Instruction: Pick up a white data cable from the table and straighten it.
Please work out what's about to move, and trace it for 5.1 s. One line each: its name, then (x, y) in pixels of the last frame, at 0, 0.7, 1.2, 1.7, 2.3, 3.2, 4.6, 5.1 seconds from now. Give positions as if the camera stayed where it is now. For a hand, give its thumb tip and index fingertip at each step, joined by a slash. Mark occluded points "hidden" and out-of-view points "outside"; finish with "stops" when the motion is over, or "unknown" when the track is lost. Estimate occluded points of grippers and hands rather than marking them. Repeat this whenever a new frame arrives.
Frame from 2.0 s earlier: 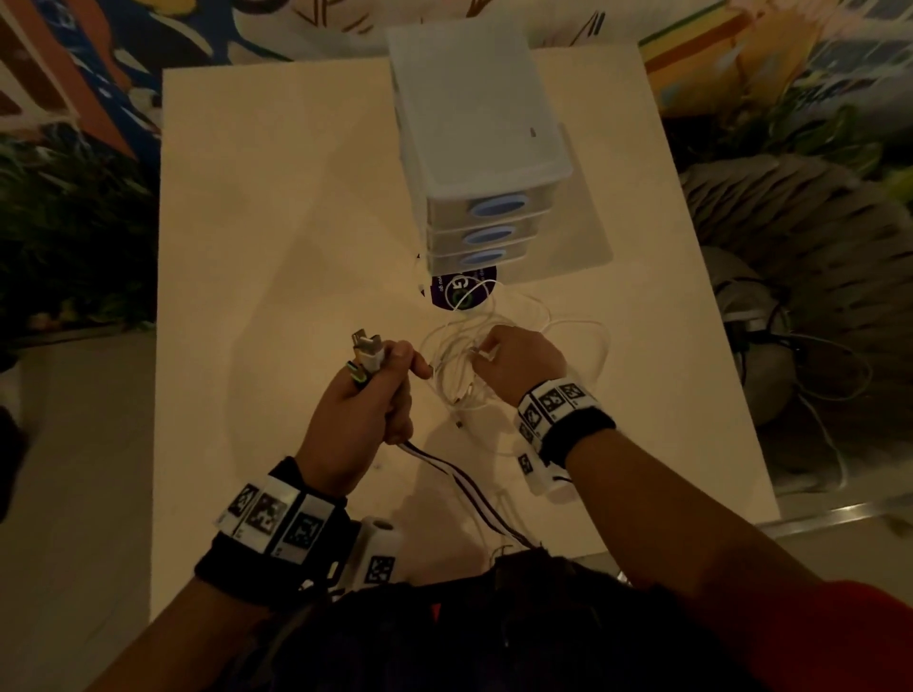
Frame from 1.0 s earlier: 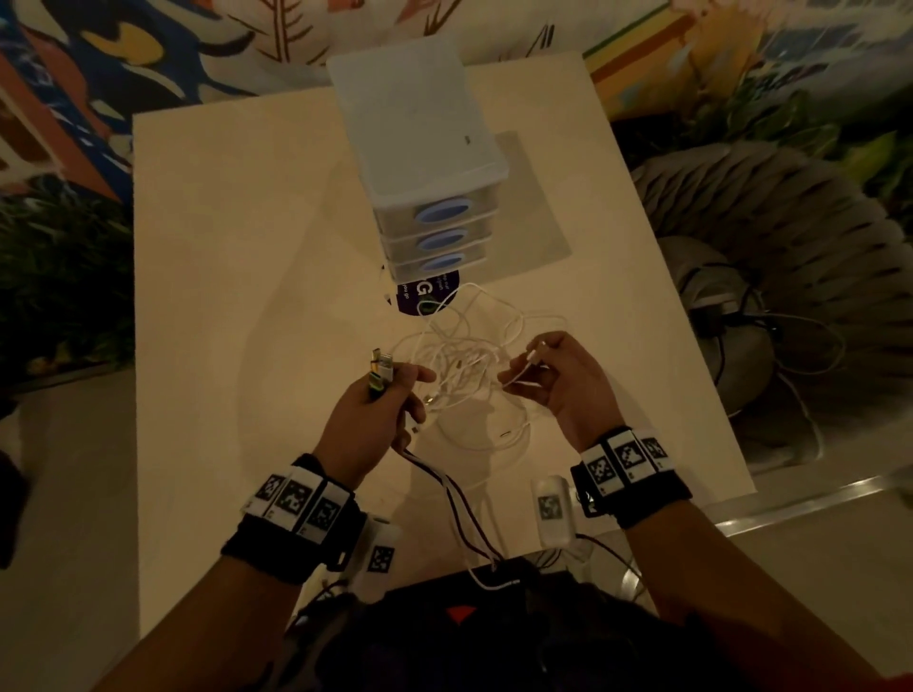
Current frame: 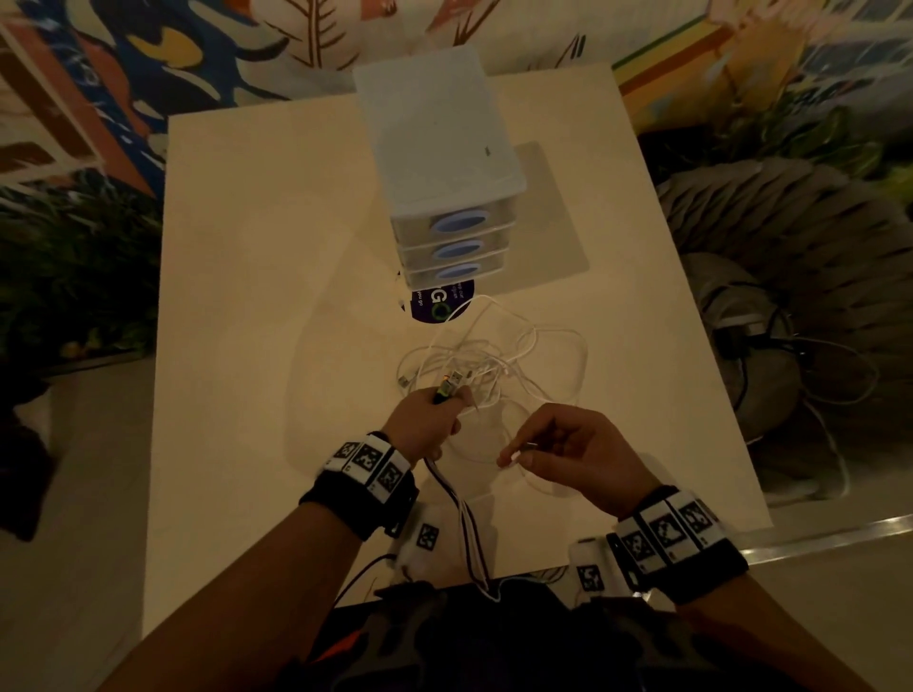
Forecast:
bundle of black and white cables: (431, 465) (445, 500) (436, 517) (408, 496) (394, 458) (380, 453) (340, 440) (311, 450)
white data cable: (506, 421) (503, 397) (477, 359) (465, 307) (465, 331) (427, 324) (548, 309) (595, 271)
left hand: (464, 385)/(468, 406) (479, 425)/(490, 439) (470, 446)/(481, 461) (430, 385)/(434, 393) (414, 347)/(421, 349) (412, 359)/(388, 366) (350, 350)/(359, 349) (302, 369)/(323, 360)
right hand: (520, 454)/(517, 447) (528, 399)/(513, 409) (482, 353)/(487, 364) (483, 318)/(486, 325) (486, 344)/(486, 352) (410, 381)/(409, 358) (548, 303)/(537, 312) (601, 261)/(586, 271)

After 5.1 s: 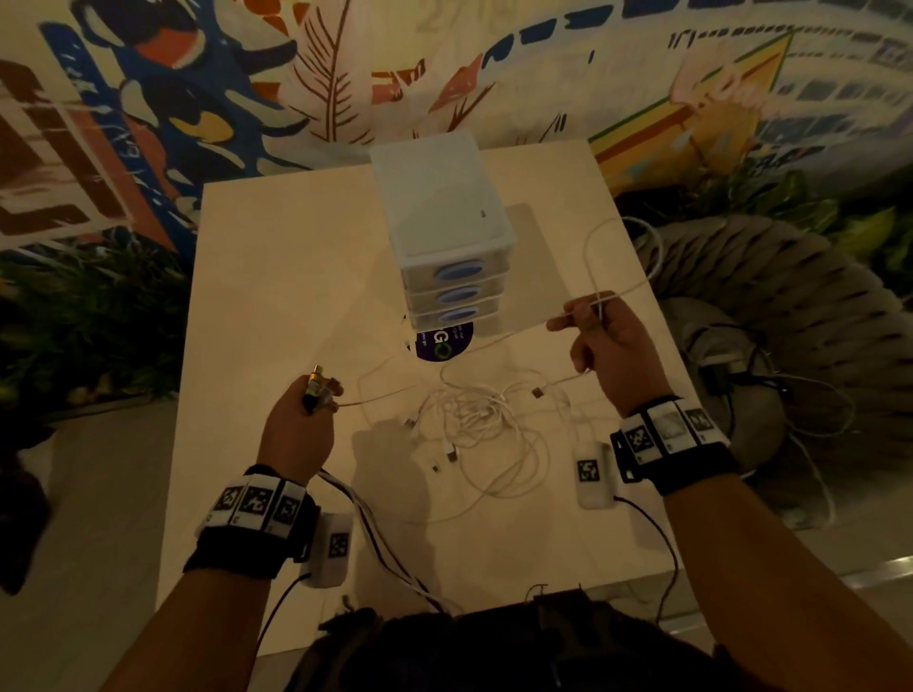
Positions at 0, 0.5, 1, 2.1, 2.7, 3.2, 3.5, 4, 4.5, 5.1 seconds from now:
bundle of black and white cables: (325, 477) (306, 502) (410, 487) (384, 504) (393, 489) (388, 468) (379, 456) (363, 449) (448, 504) (448, 530)
white data cable: (578, 311) (570, 238) (484, 287) (512, 274) (483, 319) (445, 390) (466, 372) (452, 330) (562, 386) (542, 425)
left hand: (320, 402)/(339, 393) (307, 415)/(314, 408) (465, 402)/(472, 391) (414, 423)/(429, 428) (446, 401)/(447, 379) (413, 364)/(427, 366) (392, 337)/(407, 351) (367, 322)/(386, 352) (514, 389)/(525, 379) (513, 422)/(502, 438)
right hand: (582, 303)/(570, 312) (574, 229)/(558, 242) (468, 295)/(461, 304) (515, 275)/(490, 300) (493, 298)/(471, 326) (442, 401)/(448, 407) (466, 413)/(468, 415) (548, 322)/(514, 324) (613, 280)/(601, 267) (561, 407)/(570, 383)

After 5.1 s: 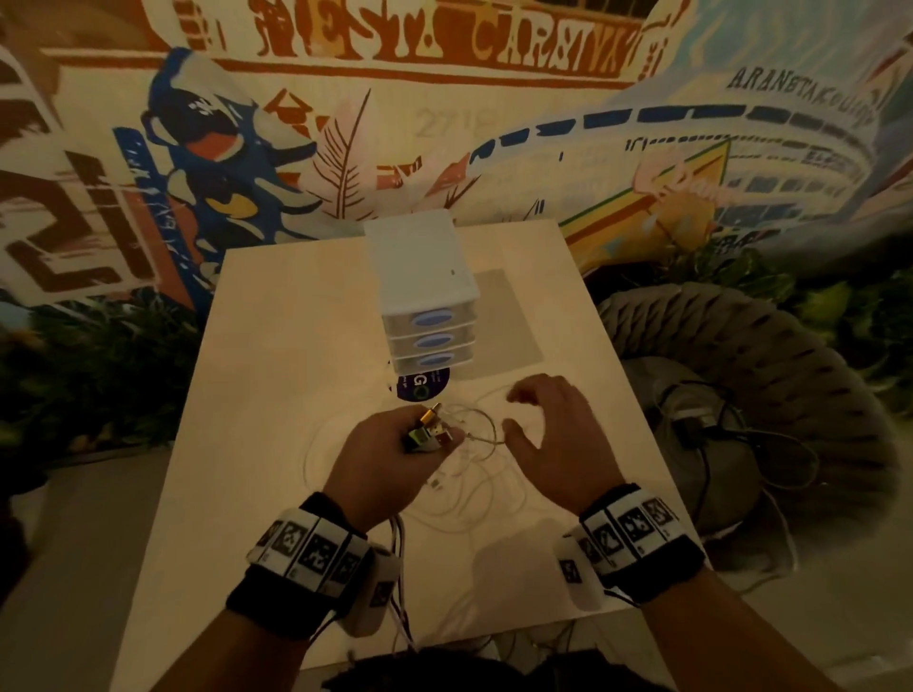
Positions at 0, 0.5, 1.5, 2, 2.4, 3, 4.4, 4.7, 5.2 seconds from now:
bundle of black and white cables: (397, 524) (412, 541) (383, 524) (303, 478) (322, 487) (353, 474) (400, 498) (396, 532) (419, 569)
white data cable: (485, 437) (479, 469) (443, 499) (387, 559) (401, 576) hidden hidden hidden hidden
left hand: (458, 431)/(448, 444) (449, 425)/(463, 436) (406, 402)/(417, 436) (276, 350)/(304, 378) (322, 354)/(337, 387) (348, 362)/(383, 364) (369, 376)/(403, 424) (432, 412)/(437, 462) (450, 476)/(451, 504)
right hand: (504, 424)/(512, 403) (507, 456)/(502, 483) (463, 451)/(451, 451) (670, 605)/(654, 589) unknown

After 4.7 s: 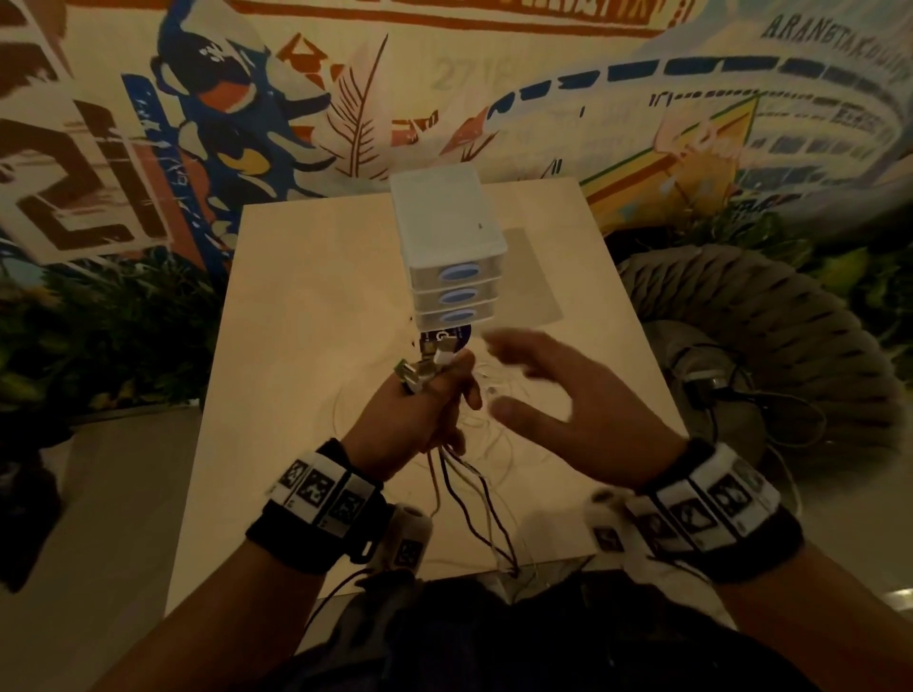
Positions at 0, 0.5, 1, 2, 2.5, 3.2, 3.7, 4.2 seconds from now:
bundle of black and white cables: (447, 458) (466, 493) (439, 457) (383, 471) (382, 459) (396, 460) (407, 459) (402, 471)
white data cable: (481, 408) (481, 408) (481, 408) (450, 397) (448, 397) (444, 394) (457, 373) (449, 356)
left hand: (479, 349)/(483, 396) (490, 412)/(491, 438) (420, 350)/(428, 384) (384, 383)/(388, 406) (385, 378)/(399, 393) (437, 388)/(439, 404) (445, 393)/(451, 395) (434, 400)/(439, 401)
right hand: (496, 402)/(489, 335) (437, 414)/(433, 339) (442, 477)/(448, 498) (451, 420)/(469, 421) (452, 415)/(464, 415) (445, 410)/(454, 412) (469, 387)/(482, 402) (472, 362)/(457, 364)

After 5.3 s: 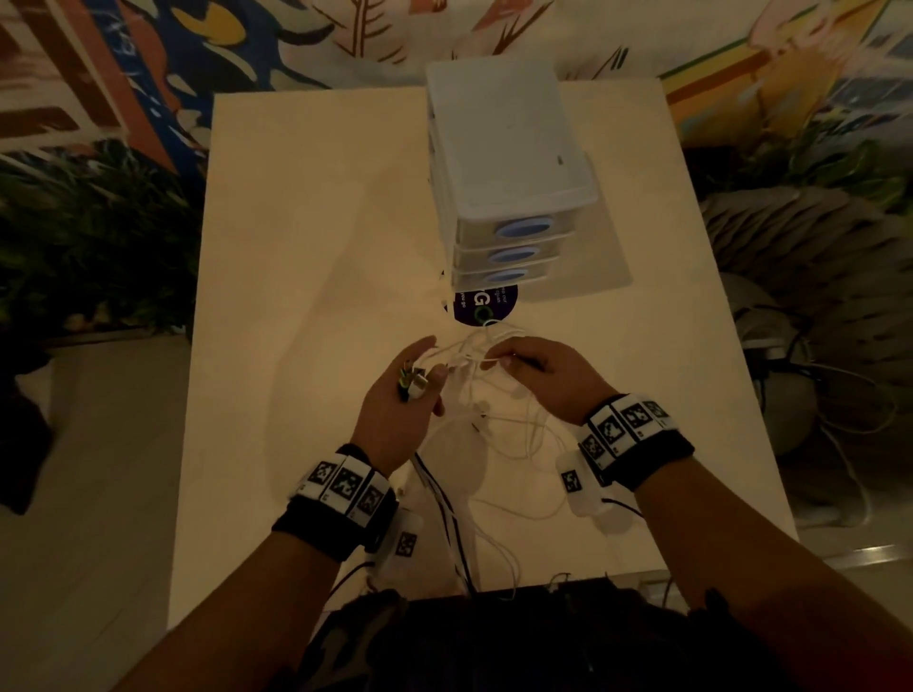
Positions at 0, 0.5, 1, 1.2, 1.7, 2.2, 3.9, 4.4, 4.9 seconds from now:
bundle of black and white cables: (421, 464) (427, 466) (441, 476) (431, 483) (401, 475) (399, 497) (404, 485) hidden hidden
white data cable: (471, 360) (470, 373) (480, 371) (478, 379) (473, 437) (417, 428) (578, 413) hidden hidden
left hand: (441, 363)/(437, 333) (447, 367)/(453, 373) (462, 372)/(467, 370) (456, 388)/(462, 381) (373, 359)/(386, 376) (354, 364)/(386, 402) (396, 338)/(412, 380) unknown
right hand: (504, 358)/(484, 359) (490, 368)/(473, 376) (488, 357)/(470, 375) (491, 362)/(471, 380) (545, 323)/(536, 338) (417, 479)/(406, 442) (754, 466)/(738, 448) unknown

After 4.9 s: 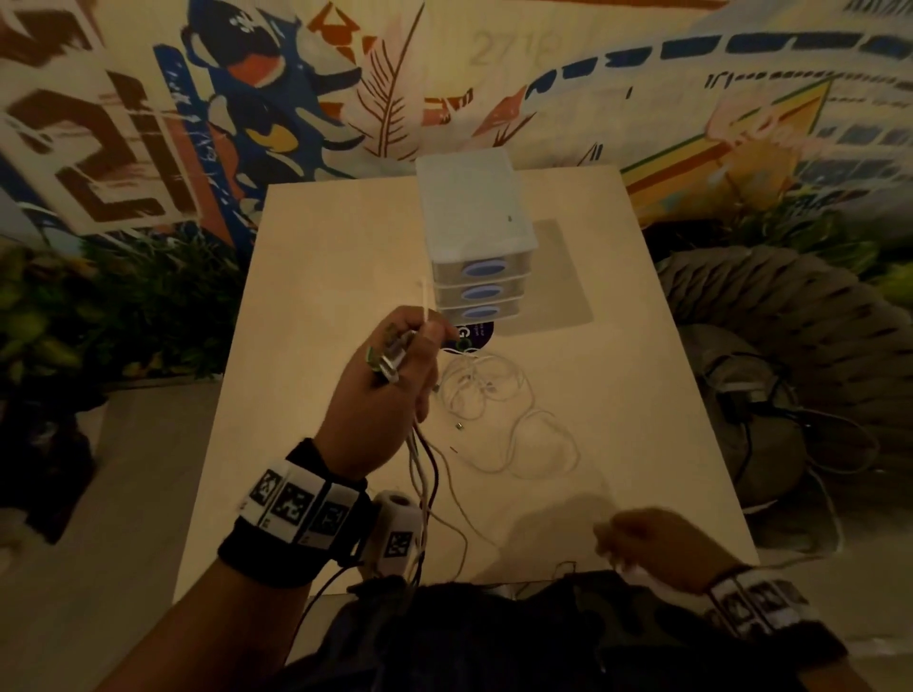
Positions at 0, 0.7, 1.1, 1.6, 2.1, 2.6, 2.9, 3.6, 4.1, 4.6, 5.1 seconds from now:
bundle of black and white cables: hidden (420, 454) (429, 419) (398, 418) (429, 448) (462, 423) (437, 429) (395, 472) (368, 461) (348, 448) (353, 449)
white data cable: hidden (503, 405) (457, 436) (470, 473) (492, 520) hidden hidden hidden hidden hidden hidden
white data cable: (499, 407) (499, 407) (499, 407) (499, 407) (499, 407) (499, 407) (499, 407) (499, 407) (499, 407) (461, 392) (462, 379)

